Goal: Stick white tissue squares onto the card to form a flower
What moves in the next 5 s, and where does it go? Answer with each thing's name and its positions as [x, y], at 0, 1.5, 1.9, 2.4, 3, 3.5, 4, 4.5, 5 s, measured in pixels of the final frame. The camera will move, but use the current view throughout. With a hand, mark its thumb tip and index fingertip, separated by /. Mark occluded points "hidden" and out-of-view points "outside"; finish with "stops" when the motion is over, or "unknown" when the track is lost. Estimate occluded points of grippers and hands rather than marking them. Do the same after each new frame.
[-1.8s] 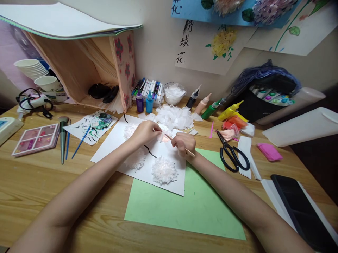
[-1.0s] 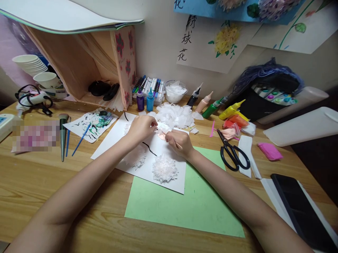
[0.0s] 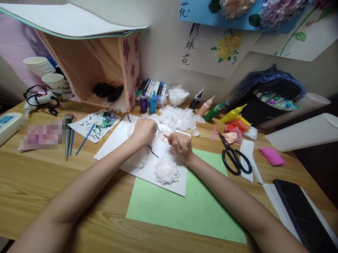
wooden craft stick: [176, 143] [178, 129] [176, 131] [172, 129] [184, 126] [180, 139] [179, 139] [179, 141] [176, 139]
white tissue square: [161, 129] [160, 129] [160, 129] [160, 128] [161, 128] [154, 129] [160, 137] [161, 133] [163, 131]
left hand: [153, 133]/[154, 133] [152, 132]/[155, 133] [152, 131]/[155, 134] [151, 131]/[154, 135] [158, 133]/[157, 129] [153, 123]/[152, 125] [159, 134]/[159, 135] [160, 131]/[159, 133] [161, 130]/[160, 133]
right hand: [173, 136]/[171, 147] [181, 116]/[174, 134] [174, 122]/[170, 138] [169, 118]/[169, 134] [184, 113]/[179, 128] [178, 135]/[175, 143] [176, 133]/[173, 141] [178, 136]/[173, 144] [172, 134]/[171, 143]

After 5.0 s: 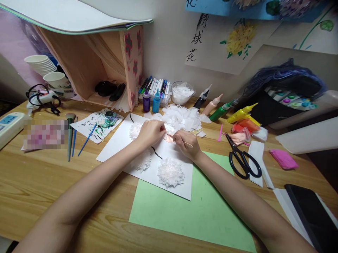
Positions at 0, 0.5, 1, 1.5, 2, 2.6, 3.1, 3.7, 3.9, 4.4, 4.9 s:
wooden craft stick: [181, 141] [187, 131] [182, 139] [178, 134] [182, 129] [183, 128] [187, 127] [193, 124] [190, 127] [183, 131] [183, 123]
white card with tissue flowers: [154, 155] [154, 154] [160, 168] [161, 169] [162, 166] stops
left hand: [165, 131]/[164, 133] [147, 113]/[148, 117] [144, 126]/[142, 133] [148, 131]/[155, 137] [147, 133]/[155, 135] [165, 133]/[163, 134] [163, 133]/[164, 135] [164, 133]/[163, 135] [164, 133]/[163, 135] [164, 133]/[163, 134] [167, 137]/[164, 135]
right hand: [176, 135]/[176, 144] [179, 124]/[177, 133] [176, 141]/[177, 143] [170, 132]/[167, 139] [176, 126]/[174, 135] [175, 127]/[174, 135] [179, 125]/[178, 135] [186, 120]/[182, 131] [182, 124]/[179, 134] [175, 131]/[173, 138] [173, 121]/[172, 131]

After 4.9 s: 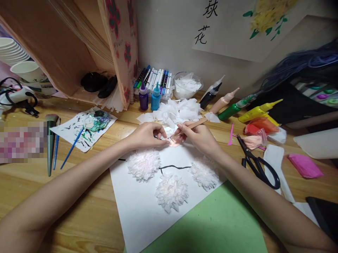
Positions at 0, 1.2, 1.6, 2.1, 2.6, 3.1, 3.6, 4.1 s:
wooden craft stick: [189, 127] [189, 132] [185, 129] [206, 127] [207, 122] [210, 123] [209, 142] [223, 159]
white tissue square: [167, 136] [168, 133] [168, 132] [168, 132] [174, 131] [172, 133] [167, 134] [165, 134]
left hand: [169, 143]/[165, 139] [166, 139]/[165, 139] [166, 138]/[164, 139] [167, 135]/[165, 136] [176, 135]/[176, 134] [172, 133]/[173, 136] [167, 128]/[164, 131] [157, 116]/[157, 119]
right hand: [177, 125]/[175, 135] [180, 129]/[175, 136] [175, 125]/[173, 140] [203, 117]/[186, 129] [210, 109]/[191, 123] [209, 114]/[189, 126] [197, 143]/[182, 134] [207, 165]/[193, 147]

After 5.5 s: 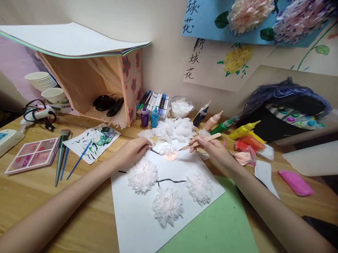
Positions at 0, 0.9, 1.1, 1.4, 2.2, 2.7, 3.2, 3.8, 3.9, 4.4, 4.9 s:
wooden craft stick: [200, 142] [169, 141] [171, 142] [173, 141] [173, 141] [174, 153] [173, 148] [207, 150] [209, 156] [207, 156] [206, 152]
left hand: [150, 147]/[152, 148] [149, 150]/[153, 151] [148, 150]/[154, 151] [149, 150]/[153, 150] [149, 150]/[154, 150] [149, 150]/[153, 150] [149, 150]/[154, 150] [148, 148]/[152, 146] [148, 148]/[152, 147] [148, 148]/[152, 148] [144, 142]/[147, 143]
right hand: [197, 138]/[190, 145] [162, 141]/[166, 150] [165, 141]/[169, 151] [167, 141]/[167, 149] [169, 139]/[169, 149] [173, 154]/[170, 159] [168, 147]/[168, 153] [209, 143]/[204, 149] [211, 149]/[206, 157] [200, 156]/[194, 153] [196, 150]/[198, 152]

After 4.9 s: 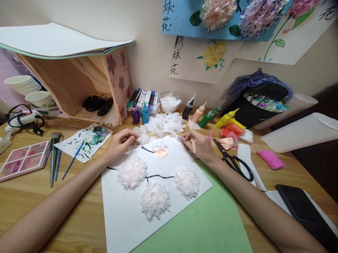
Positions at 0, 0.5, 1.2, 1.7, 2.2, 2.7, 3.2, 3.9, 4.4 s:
wooden craft stick: [193, 141] [180, 144] [171, 157] [170, 154] [168, 142] [170, 146] [168, 146] [162, 141] [167, 145]
left hand: [135, 137]/[138, 138] [160, 148]/[160, 145] [151, 150]/[152, 152] [149, 146]/[151, 148] [139, 146]/[142, 148] stops
right hand: [184, 140]/[186, 142] [165, 148]/[174, 145] [165, 155]/[164, 163] [164, 152]/[165, 160] [158, 135]/[161, 148] [159, 143]/[167, 154] [157, 144]/[165, 154] [151, 141]/[161, 149] [161, 144]/[161, 151]

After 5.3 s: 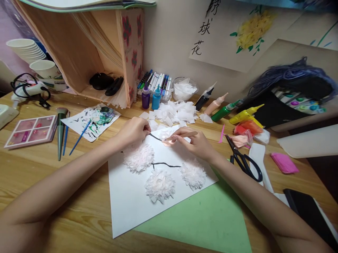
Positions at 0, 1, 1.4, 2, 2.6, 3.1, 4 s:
wooden craft stick: [181, 136] [181, 131] stops
left hand: [148, 132]/[149, 134] [161, 142]/[162, 145] [161, 141]/[163, 143] [160, 141]/[163, 144] [161, 142]/[162, 147] [162, 143]/[160, 147] [165, 139]/[164, 141]
right hand: [176, 136]/[172, 142] [173, 131]/[169, 139] [175, 125]/[172, 134] [178, 124]/[174, 138] [179, 122]/[174, 136] [179, 123]/[174, 137] [178, 125]/[173, 138]

